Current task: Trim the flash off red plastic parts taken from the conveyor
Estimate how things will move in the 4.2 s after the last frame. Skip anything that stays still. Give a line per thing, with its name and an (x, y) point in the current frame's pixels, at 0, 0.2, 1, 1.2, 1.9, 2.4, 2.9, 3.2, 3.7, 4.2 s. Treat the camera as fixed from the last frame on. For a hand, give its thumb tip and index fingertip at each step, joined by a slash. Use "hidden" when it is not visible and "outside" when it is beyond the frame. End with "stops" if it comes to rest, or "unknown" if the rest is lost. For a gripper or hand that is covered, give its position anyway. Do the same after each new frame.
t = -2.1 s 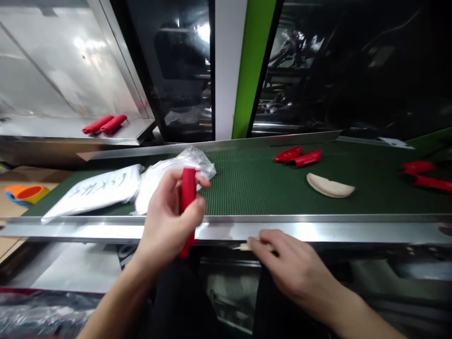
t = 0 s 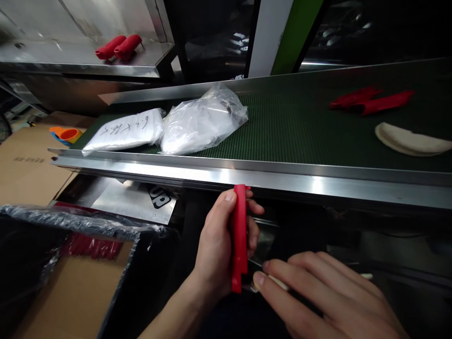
red plastic handle part: (239, 238) (238, 238) (256, 256) (253, 250) hidden hidden hidden (171, 209) (213, 249) (265, 218)
trimming knife with cream handle: (279, 282) (274, 266) (313, 220) (301, 178) (293, 179) (297, 183) stops
small clear plastic bag: hidden hidden hidden hidden hidden hidden (209, 120) (198, 196) (234, 256) (244, 249)
left hand: (235, 191)/(252, 195) (249, 199)/(248, 207) (289, 242)/(268, 243) (283, 238)/(263, 241) unknown
right hand: (285, 292)/(258, 286) (309, 277)/(280, 269) (313, 234)/(288, 216) (312, 198)/(298, 180) (290, 183)/(278, 170) (199, 134)/(203, 130) (201, 124)/(212, 130) (195, 194)/(200, 204) (220, 248)/(211, 240) (290, 233)/(290, 220)

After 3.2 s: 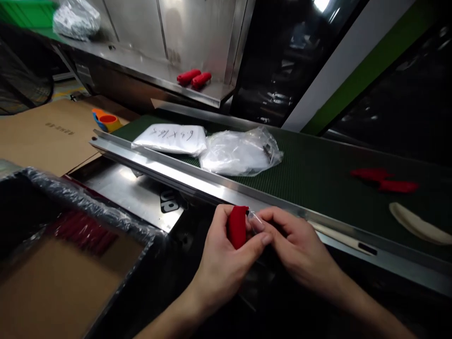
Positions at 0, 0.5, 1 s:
red plastic handle part: (238, 227) (250, 275) (302, 259)
small clear plastic bag: (255, 221) (267, 290) (269, 285)
left hand: (267, 232)/(245, 226) (248, 282)/(246, 254) (249, 256)/(242, 248)
right hand: (257, 219)/(251, 228) (259, 277)/(250, 266) (329, 281)/(328, 268)

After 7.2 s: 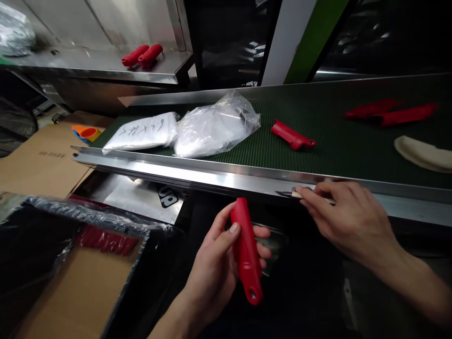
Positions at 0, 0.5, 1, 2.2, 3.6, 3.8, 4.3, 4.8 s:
trimming knife with cream handle: (311, 197) (325, 218) (271, 219) (255, 241) (312, 215) (316, 216) (300, 227) (263, 225)
red plastic handle part: (246, 250) (240, 268) (243, 280) (237, 276) (276, 263) (280, 271) (258, 249) (238, 265)
left hand: (240, 224)/(239, 206) (232, 227)/(247, 217) (238, 237)/(250, 227) (229, 232)/(241, 225) (241, 231)/(264, 210) (247, 243)/(269, 215) (275, 265)/(261, 220) (256, 253)/(245, 222)
right hand: (309, 203)/(300, 191) (319, 218)/(307, 204) (288, 233)/(268, 217) (285, 261)/(257, 243) (294, 219)/(286, 212) (300, 222)/(291, 213) (272, 232)/(268, 236) (287, 246)/(263, 229)

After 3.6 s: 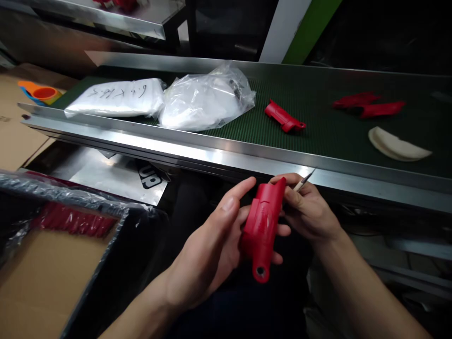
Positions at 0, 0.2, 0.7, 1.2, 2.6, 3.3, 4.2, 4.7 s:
trimming knife with cream handle: (298, 186) (302, 187) (289, 195) (253, 194) (259, 204) (258, 204) (273, 194) (285, 203)
red plastic handle part: (264, 226) (269, 232) (246, 218) (226, 232) (229, 251) (229, 250) (241, 252) (232, 259)
left hand: (233, 195)/(255, 181) (239, 205)/(259, 185) (262, 231)/(250, 192) (246, 218)/(235, 193) (239, 224)/(251, 194) (240, 226)/(254, 199) (247, 244)/(267, 209) (239, 219)/(266, 224)
right hand: (282, 190)/(274, 186) (287, 193)/(279, 186) (262, 200)/(256, 205) (273, 214)/(255, 195) (279, 221)/(264, 202) (276, 217)/(262, 198) (290, 217)/(277, 197) (283, 217)/(268, 204)

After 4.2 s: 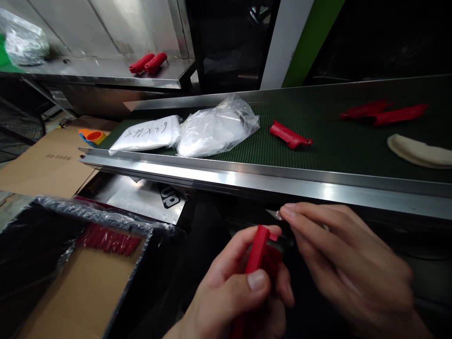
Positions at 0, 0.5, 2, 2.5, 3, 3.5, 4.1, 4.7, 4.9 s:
trimming knife with cream handle: (280, 216) (293, 224) hidden hidden (368, 241) (277, 212) (266, 220) (259, 241) (253, 257)
red plastic handle part: (253, 273) (245, 281) (267, 141) (263, 148) stops
red plastic handle part: (290, 136) (290, 136) (290, 136) (286, 137) (279, 148) (250, 270) (245, 274) (240, 267) (236, 258)
left hand: (255, 265)/(273, 231) (249, 240)/(275, 246) (271, 148)/(289, 126) (297, 115)/(279, 119) (298, 113)/(292, 104) (250, 235)/(260, 232) (243, 237)/(256, 234) (237, 226)/(245, 226) (232, 219)/(241, 219)
right hand: (301, 239)/(283, 220) (295, 238)/(275, 226) unknown

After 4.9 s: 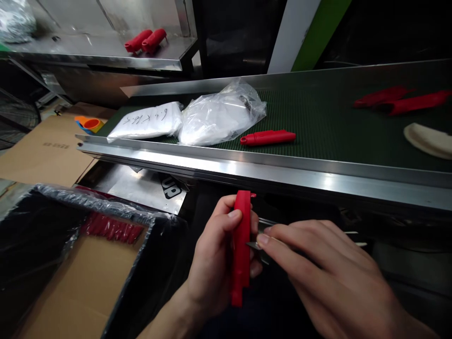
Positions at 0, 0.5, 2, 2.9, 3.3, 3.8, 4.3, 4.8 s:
trimming knife with cream handle: (260, 247) (272, 265) (298, 204) (299, 204) (317, 216) (317, 218) (324, 224) (325, 227)
red plastic handle part: (241, 247) (233, 228) (259, 256) (268, 263) (264, 262) (264, 263) (270, 265) (274, 267)
left hand: (238, 208)/(247, 208) (231, 192)/(235, 195) (282, 243)/(269, 221) (293, 257)/(278, 230) (287, 244)/(273, 221) (296, 270)/(280, 238) (284, 260)/(291, 233) (294, 270)/(295, 237)
right hand: (296, 259)/(258, 245) (286, 280)/(257, 269) (303, 219)/(289, 194) (317, 224)/(303, 202) (317, 234)/(297, 214) (314, 223)/(297, 204) (321, 243)/(300, 222) (323, 245)/(303, 225)

